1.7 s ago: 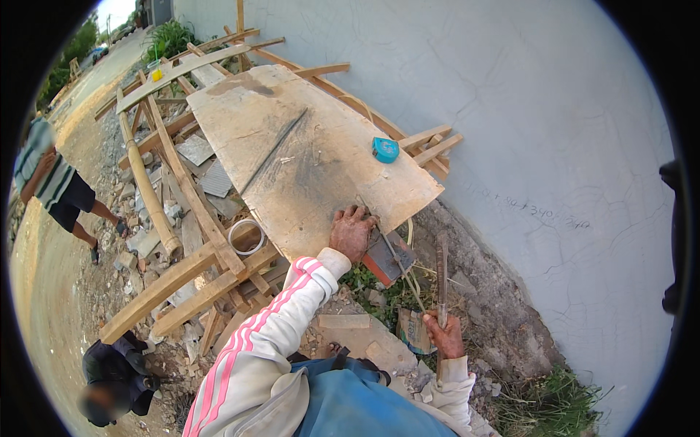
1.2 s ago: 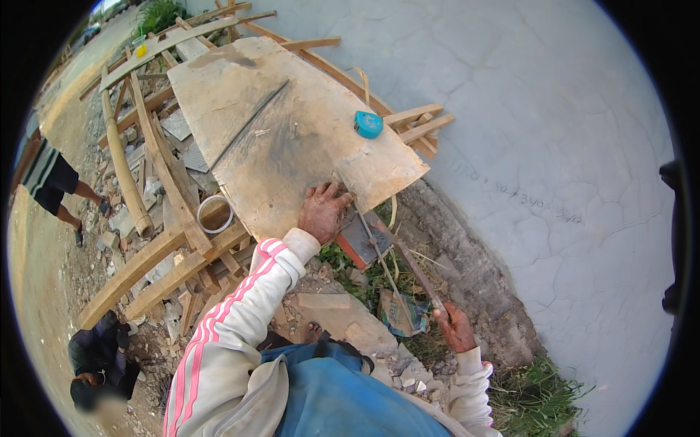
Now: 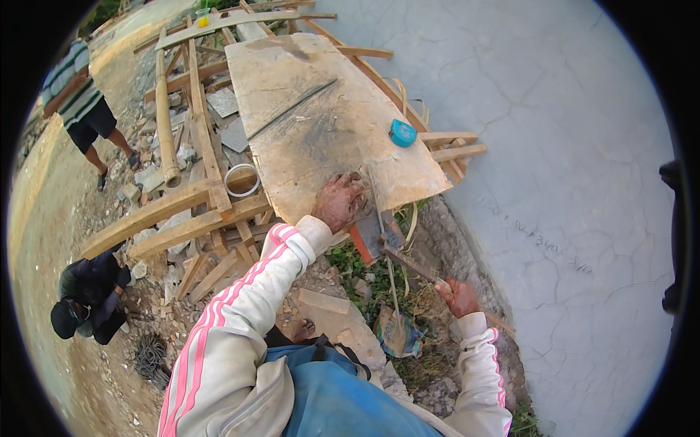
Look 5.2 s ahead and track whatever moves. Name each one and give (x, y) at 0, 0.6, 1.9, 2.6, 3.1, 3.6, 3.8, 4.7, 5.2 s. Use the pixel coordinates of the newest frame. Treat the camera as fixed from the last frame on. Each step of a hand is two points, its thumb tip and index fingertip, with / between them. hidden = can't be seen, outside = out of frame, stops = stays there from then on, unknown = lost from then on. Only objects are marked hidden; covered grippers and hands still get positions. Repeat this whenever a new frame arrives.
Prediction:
long rusty rebar bending wrench: (442, 284) (444, 293) (397, 334) (375, 336) (354, 333) (356, 333) (352, 335) (458, 336) (443, 411)
thin steel rebar rod: (386, 246) (388, 245) (381, 252) (381, 249) (376, 246) (382, 245) (382, 245) (394, 247) (410, 248)
left hand: (360, 199)/(367, 190) (398, 310)/(398, 322) (330, 291)/(329, 283) (320, 276)/(319, 265) (334, 236)/(333, 229) (339, 259)/(345, 248) (339, 257)/(350, 244) (360, 262)/(359, 255) (337, 251)/(341, 248)
right hand: (434, 287)/(446, 291) (432, 289)/(444, 290) (386, 394)/(386, 416) (350, 393)/(346, 410) (318, 387)/(312, 401) (321, 386)/(315, 399) (318, 384)/(311, 399) (343, 383)/(334, 386) (388, 395)/(383, 395)

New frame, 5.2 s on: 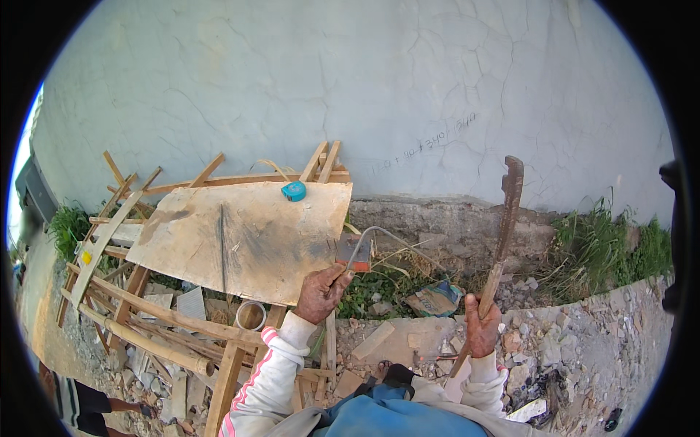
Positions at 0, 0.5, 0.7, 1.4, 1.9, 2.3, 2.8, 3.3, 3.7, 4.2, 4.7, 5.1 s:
long rusty rebar bending wrench: (499, 262) (391, 238) (378, 230) (383, 237) (380, 245) (396, 233) (418, 249) (418, 233) (420, 235) (425, 248) (435, 272) (433, 280)
thin steel rebar rod: (376, 227) (350, 244) (341, 241) (339, 249) (339, 250) (339, 251) (342, 249) (341, 249) (340, 249) (342, 251) (350, 245) (348, 244)
left hand: (350, 273)/(349, 271) (331, 281)/(327, 272) (326, 275)/(323, 263) (330, 262)/(327, 257) (332, 261)/(330, 258) (332, 260)/(329, 258) (335, 260)/(331, 257) (336, 261)/(332, 257) (335, 260)/(332, 258) (334, 259)/(332, 255) (337, 253)/(331, 246) (380, 287)/(347, 256)
right hand: (468, 296)/(468, 303) (400, 272)/(401, 276) (390, 260)/(393, 265) (389, 262)/(391, 266) (389, 269)/(390, 273) (410, 258)/(413, 256) (440, 243)/(452, 245) (427, 229)/(439, 225) (434, 231)/(442, 225) (465, 232)/(475, 229) (481, 287)/(495, 288) (478, 306)/(493, 304)

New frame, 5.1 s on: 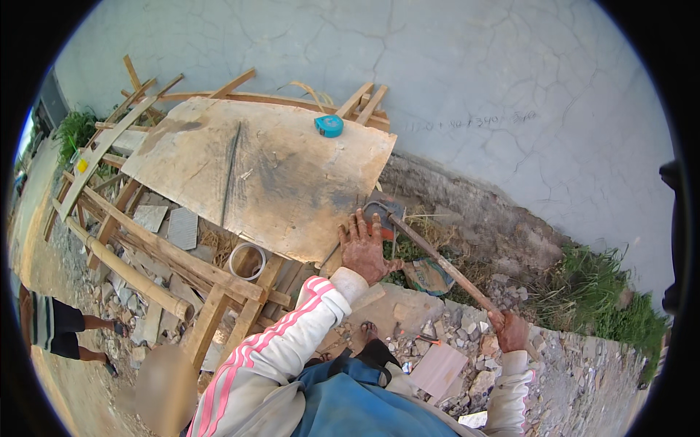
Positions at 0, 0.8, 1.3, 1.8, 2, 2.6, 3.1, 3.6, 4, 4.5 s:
long rusty rebar bending wrench: (451, 269) (448, 283) (434, 295) (433, 287) (433, 292) (436, 269) (410, 202) (405, 181) (388, 186) (394, 193)
thin steel rebar rod: (376, 202) (382, 204) (381, 204) (382, 201) (383, 203) (381, 203) (389, 183) (361, 190) (357, 200) (355, 203)
left hand: (399, 261)/(372, 215) (386, 257)/(374, 214) (379, 246)/(371, 238) (379, 251)/(375, 244) (379, 250)/(375, 242) (382, 248)/(371, 243) (381, 221)/(380, 231) (347, 199)/(345, 204) (337, 215)/(334, 213) (342, 219)/(340, 212)
right hand: (488, 313)/(499, 315) (476, 330)/(489, 341) (448, 347)/(458, 362) (448, 343)/(456, 359) (443, 346)/(451, 362) (439, 337)/(444, 346) (408, 261)/(401, 257) (406, 221)/(403, 223) (400, 228)/(402, 231) (403, 230)/(404, 235)

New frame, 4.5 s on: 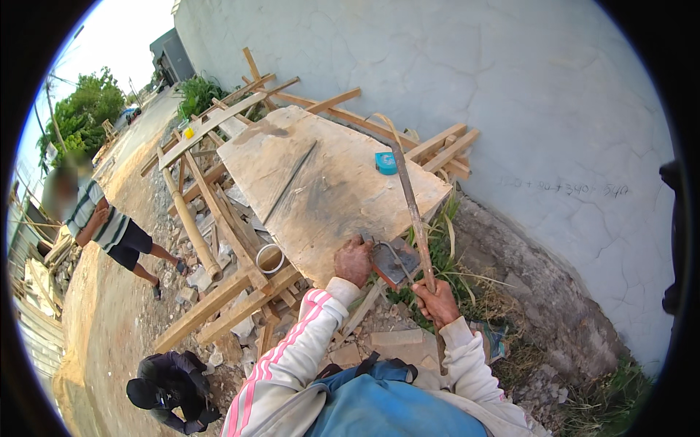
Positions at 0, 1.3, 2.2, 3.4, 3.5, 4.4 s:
long rusty rebar bending wrench: (422, 246) (473, 321) (482, 302) (492, 296) (483, 318) (447, 355)
thin steel rebar rod: (382, 244) (390, 247) (388, 244) (392, 244) stops
left hand: (368, 254)/(370, 247) (371, 258)/(372, 251) (372, 253)/(372, 248) (376, 249)/(373, 248) (377, 249)/(374, 247) (396, 291)/(383, 255)
right hand: (416, 285)/(418, 290) (491, 352)/(506, 353) (502, 319)/(514, 319) (511, 297)/(520, 304) (503, 333)/(509, 337) (441, 382)/(458, 395)

